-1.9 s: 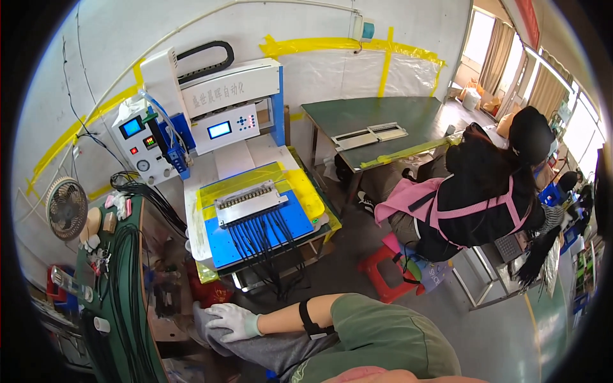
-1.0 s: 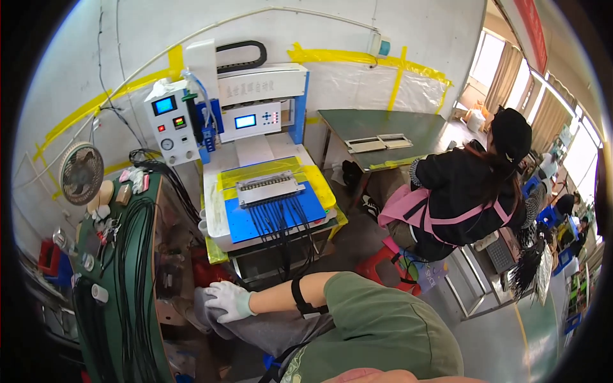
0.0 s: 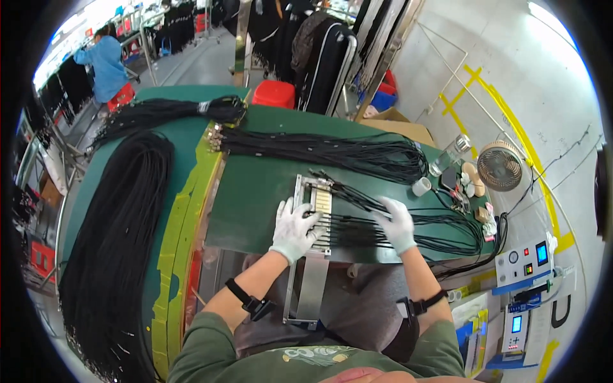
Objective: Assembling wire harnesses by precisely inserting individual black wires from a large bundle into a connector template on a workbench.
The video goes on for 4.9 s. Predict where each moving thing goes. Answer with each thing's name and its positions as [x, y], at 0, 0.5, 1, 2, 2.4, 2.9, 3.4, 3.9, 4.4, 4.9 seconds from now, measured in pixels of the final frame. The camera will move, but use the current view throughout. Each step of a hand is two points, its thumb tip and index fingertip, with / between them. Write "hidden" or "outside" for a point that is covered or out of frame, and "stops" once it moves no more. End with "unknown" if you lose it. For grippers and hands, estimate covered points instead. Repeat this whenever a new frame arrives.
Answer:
left hand: [318, 229]/[316, 214] [374, 225]/[380, 215] [420, 251]/[418, 240] unknown
right hand: [375, 214]/[381, 200] [443, 258]/[442, 255] [460, 291]/[459, 287] [445, 288]/[446, 283] [426, 284]/[427, 280] [432, 278]/[427, 273] [365, 208]/[370, 192] [357, 207]/[359, 198] [355, 208]/[354, 204] [354, 217]/[351, 213]

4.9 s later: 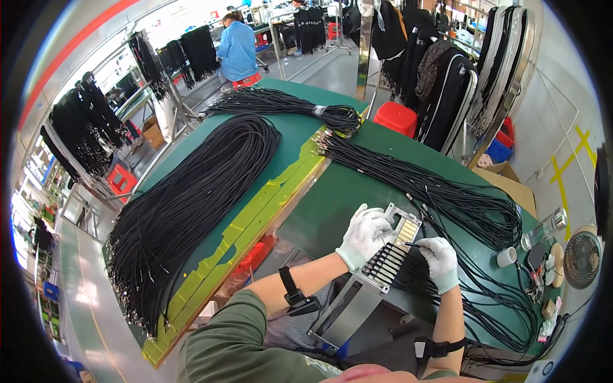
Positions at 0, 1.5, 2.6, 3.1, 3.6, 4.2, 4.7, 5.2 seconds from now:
black cable with metal plug: [416, 245] [418, 220] [409, 229] [403, 226] [400, 224] [403, 223] [408, 211] [402, 216]
left hand: [393, 238]/[388, 231] [380, 216]/[382, 208] [392, 228]/[390, 220] [398, 235]/[391, 227] [395, 232]/[391, 226] [396, 232]/[392, 227] [395, 221]/[387, 217] [393, 223]/[386, 220]
right hand: [421, 251]/[420, 245] [410, 233]/[413, 232] [415, 240]/[415, 231] [393, 241]/[398, 234] [390, 240]/[393, 236] [394, 241]/[396, 237] [393, 230]/[397, 224] [400, 234]/[403, 229]

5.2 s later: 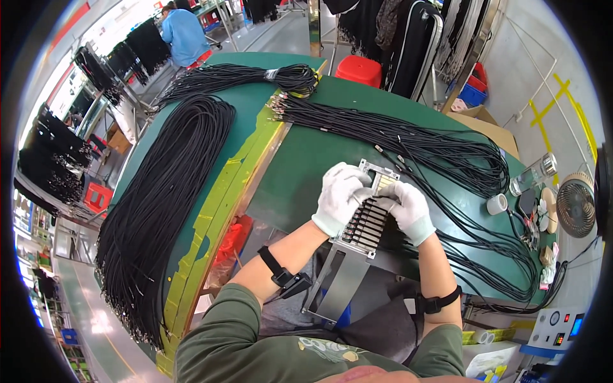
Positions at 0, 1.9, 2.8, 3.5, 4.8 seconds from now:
black cable with metal plug: [375, 195] [418, 199] stops
black cable with metal plug: hidden [422, 182] [385, 201] [401, 206] [397, 208]
left hand: [371, 193]/[362, 190] [380, 203]/[385, 194] [371, 197]/[368, 192] [361, 183]/[359, 178] [371, 186]/[366, 181]
right hand: [381, 203]/[383, 196] [423, 182]/[426, 178] [387, 205]/[389, 199] [403, 209]/[405, 207] [415, 194]/[416, 189]

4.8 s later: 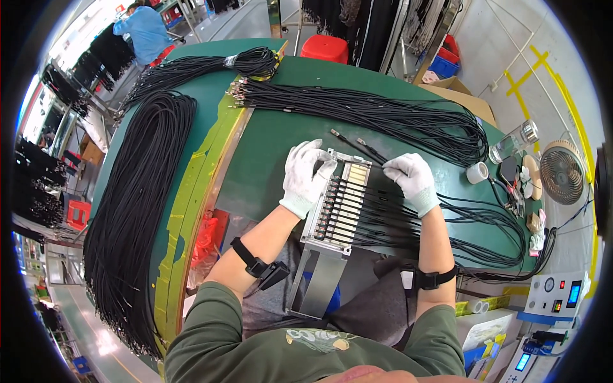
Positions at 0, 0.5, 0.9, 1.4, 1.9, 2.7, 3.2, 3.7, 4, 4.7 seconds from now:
black cable with metal plug: [387, 167] [361, 180] [370, 177] [375, 177] [377, 185] hidden hidden hidden hidden hidden
black cable with metal plug: [375, 153] [375, 153] [375, 153] [375, 153] [385, 161] [373, 175] [378, 174] [377, 177] hidden hidden
black cable with metal plug: [360, 151] [360, 151] [360, 151] [360, 151] [360, 151] [360, 151] [360, 151] [382, 158] [383, 161] [374, 171]
left hand: [338, 168]/[332, 162] [347, 179]/[342, 173] [326, 163]/[321, 161] [330, 163]/[327, 157] [354, 191]/[356, 177] [331, 162]/[327, 158] [327, 160]/[327, 154] [357, 187]/[357, 170] [339, 165]/[333, 157] [340, 168]/[337, 163]
right hand: [388, 171]/[389, 166] [358, 187]/[360, 181] [375, 180]/[375, 177] [379, 177]/[381, 176] [386, 164]/[390, 161] [375, 178]/[375, 173] [380, 176]/[383, 173] [381, 165]/[385, 163] [387, 166]/[392, 162] [370, 175]/[375, 170]

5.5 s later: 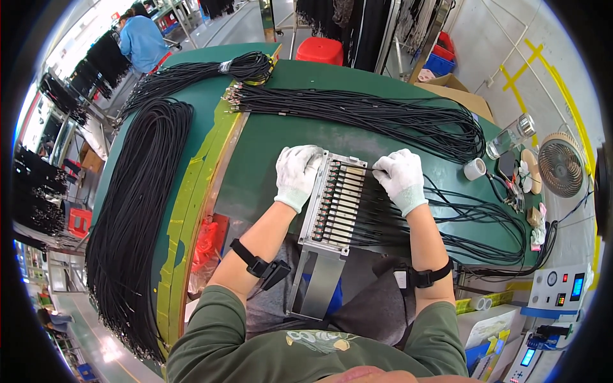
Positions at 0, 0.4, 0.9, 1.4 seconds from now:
black cable with metal plug: [372, 169] [371, 171] [367, 165] [393, 180]
left hand: [319, 157]/[318, 152] [319, 158]/[318, 151] [353, 181]/[355, 162] [329, 182]/[331, 159]
right hand: [376, 172]/[379, 169] [373, 173]/[377, 171] [372, 175]/[367, 168] [322, 304]/[294, 301]

